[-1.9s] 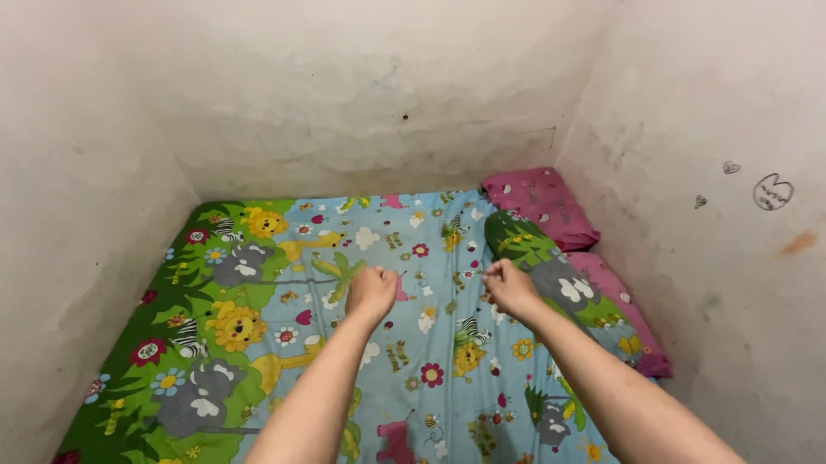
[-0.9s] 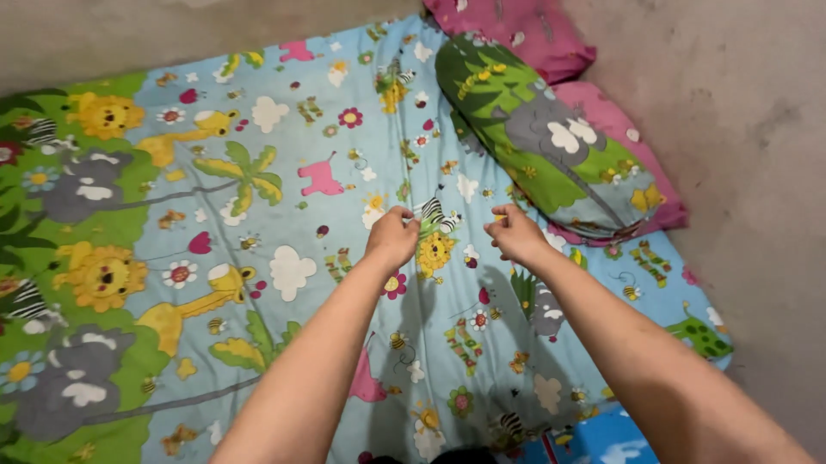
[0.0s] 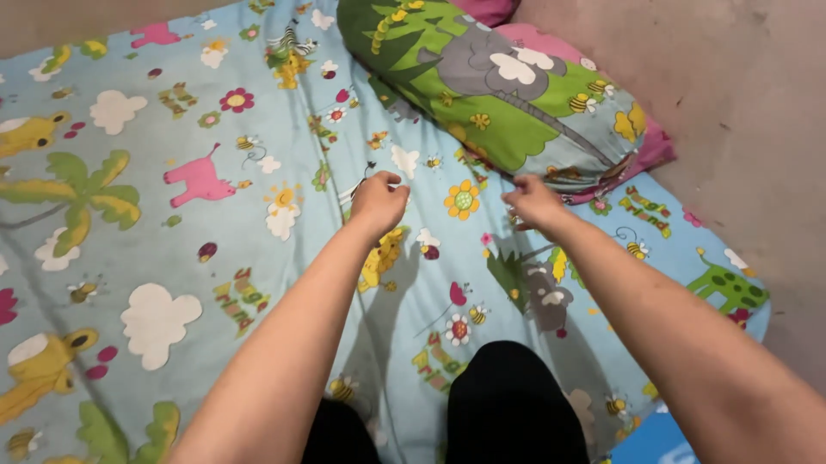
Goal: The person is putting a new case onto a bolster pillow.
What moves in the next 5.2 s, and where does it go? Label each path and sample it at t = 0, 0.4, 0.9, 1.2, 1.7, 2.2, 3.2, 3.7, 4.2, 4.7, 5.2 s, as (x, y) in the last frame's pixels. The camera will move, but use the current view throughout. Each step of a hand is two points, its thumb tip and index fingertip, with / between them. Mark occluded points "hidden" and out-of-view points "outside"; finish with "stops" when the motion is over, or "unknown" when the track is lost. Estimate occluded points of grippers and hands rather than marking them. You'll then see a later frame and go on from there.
bolster pillow in green jungle-print case: (497, 88) (497, 88) (486, 83) (458, 75) (388, 71) (375, 119) (381, 166) (381, 161) (379, 163) stops
left hand: (406, 187)/(397, 180) (412, 186)/(410, 187) (415, 187)/(413, 191) (425, 177)/(422, 176) (377, 162)/(375, 153) (346, 220)/(350, 200) (429, 256)/(430, 259) (424, 259)/(416, 254) (418, 256)/(417, 244) (419, 262)/(415, 253) (414, 272)/(414, 259)
right hand: (502, 195)/(514, 180) (572, 163)/(617, 160) (611, 137)/(611, 152) (533, 125)/(546, 139) (377, 170)/(379, 161) (408, 229)/(426, 197) (449, 228)/(438, 236) (466, 232)/(462, 235) (436, 275)/(439, 270) (432, 261)/(433, 253) (433, 267)/(432, 258)

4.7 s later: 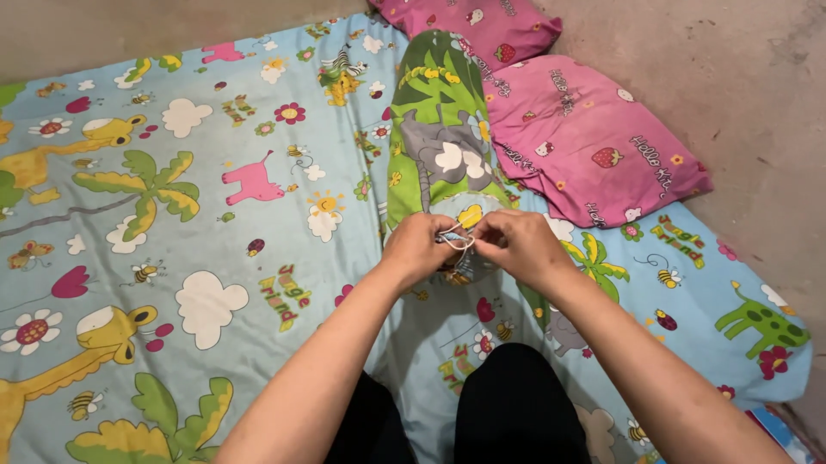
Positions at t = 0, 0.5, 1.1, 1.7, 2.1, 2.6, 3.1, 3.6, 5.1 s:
left hand: (465, 244)/(461, 237) (460, 253)/(460, 242) (465, 248)/(460, 240) (466, 248)/(459, 236) (469, 242)/(460, 238) (470, 244)/(465, 235) (472, 232)/(462, 233) (463, 217)/(441, 192) (464, 248)/(461, 254)
right hand: (477, 244)/(478, 237) (477, 250)/(476, 242) (477, 254)/(483, 242) (476, 254)/(483, 241) (481, 246)/(483, 235) (482, 247)/(486, 236) (477, 233)/(489, 221) (482, 241)/(488, 227) (481, 263)/(483, 250)

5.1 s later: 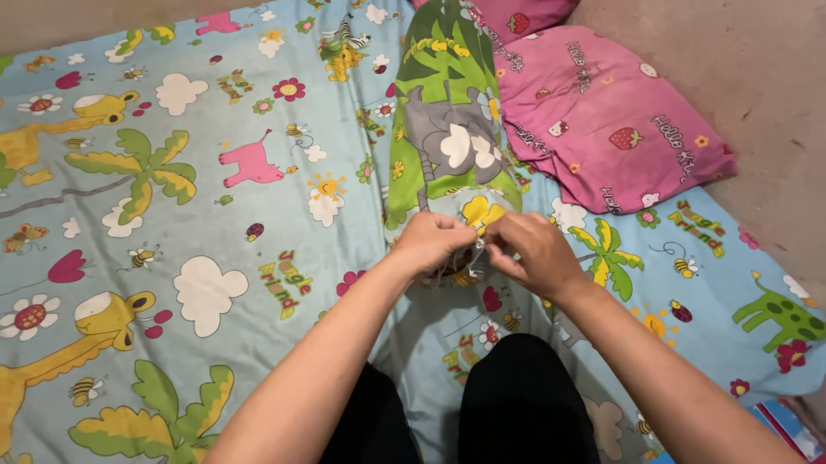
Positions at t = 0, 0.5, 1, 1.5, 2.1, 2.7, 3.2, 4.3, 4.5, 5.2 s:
left hand: (472, 236)/(469, 241) (473, 230)/(466, 241) (475, 248)/(466, 246) (475, 231)/(456, 240) (473, 198)/(469, 210) (477, 219)/(464, 237) (468, 211)/(456, 228) (454, 229)/(448, 242) (455, 226)/(452, 240) (442, 230)/(432, 213)
right hand: (490, 252)/(493, 239) (481, 241)/(487, 232) (489, 255)/(491, 244) (481, 241)/(481, 226) (475, 222)/(489, 212) (486, 224)/(498, 237) (486, 219)/(481, 224) (464, 238)/(470, 240) (466, 238)/(468, 242) (462, 231)/(460, 242)

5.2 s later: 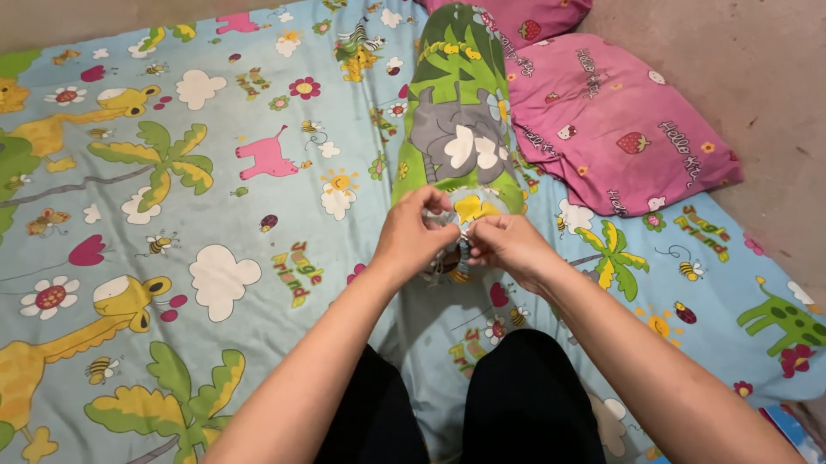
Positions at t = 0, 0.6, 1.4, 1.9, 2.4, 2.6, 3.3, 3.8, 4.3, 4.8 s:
left hand: (454, 227)/(445, 209) (463, 240)/(458, 228) (245, 30)/(263, 56) (246, 107)/(217, 91) (447, 247)/(445, 250) (445, 245)/(445, 247) (445, 252)/(443, 251) (455, 260)/(450, 249) (463, 247)/(457, 240) (460, 246)/(455, 230)
right hand: (473, 229)/(470, 239) (473, 227)/(469, 241) (482, 257)/(486, 257) (472, 252)/(472, 256) (459, 239)/(454, 238) (454, 249)/(451, 240) (458, 257)/(463, 249) (463, 263)/(470, 251) (471, 240)/(470, 247) (472, 231)/(467, 246)

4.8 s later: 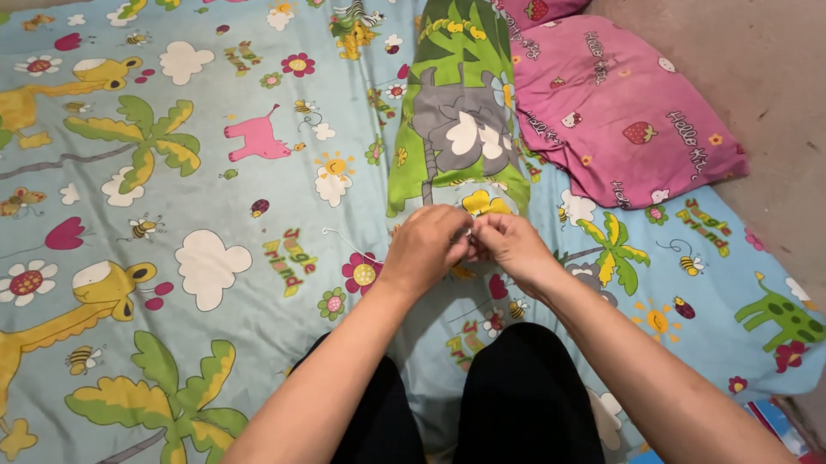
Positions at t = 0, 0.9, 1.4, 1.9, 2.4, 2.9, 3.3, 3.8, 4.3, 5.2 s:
left hand: (465, 238)/(459, 222) (461, 253)/(457, 241) (462, 254)/(457, 251) (464, 263)/(460, 253) (467, 259)/(467, 249) (463, 253)/(463, 257) (462, 249)/(460, 252) (459, 243)/(457, 246) (437, 213)/(440, 214) (461, 263)/(454, 261)
right hand: (476, 222)/(470, 238) (472, 250)/(476, 242) (475, 250)/(473, 253) (473, 258)/(473, 259) (478, 256)/(476, 261) (476, 262)/(474, 258) (490, 253)/(482, 261) (477, 259)/(483, 252) (459, 266)/(460, 260) (474, 257)/(482, 255)

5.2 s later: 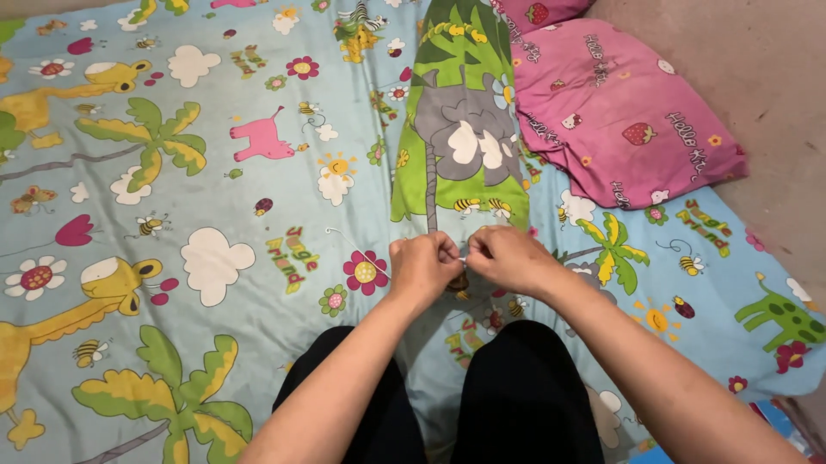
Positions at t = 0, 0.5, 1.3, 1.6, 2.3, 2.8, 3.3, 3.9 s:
left hand: (461, 263)/(454, 260) (454, 242)/(450, 239) (452, 244)/(443, 263) (393, 175)/(397, 201) (398, 219)/(391, 208) (464, 322)/(453, 266) (436, 250)/(428, 238) (367, 230)/(377, 253)
right hand: (473, 256)/(481, 254) (457, 260)/(461, 254) (468, 259)/(469, 253) (474, 256)/(474, 250) (486, 216)/(480, 215) (468, 267)/(470, 267) (469, 312)/(456, 290) (467, 297)/(452, 276)

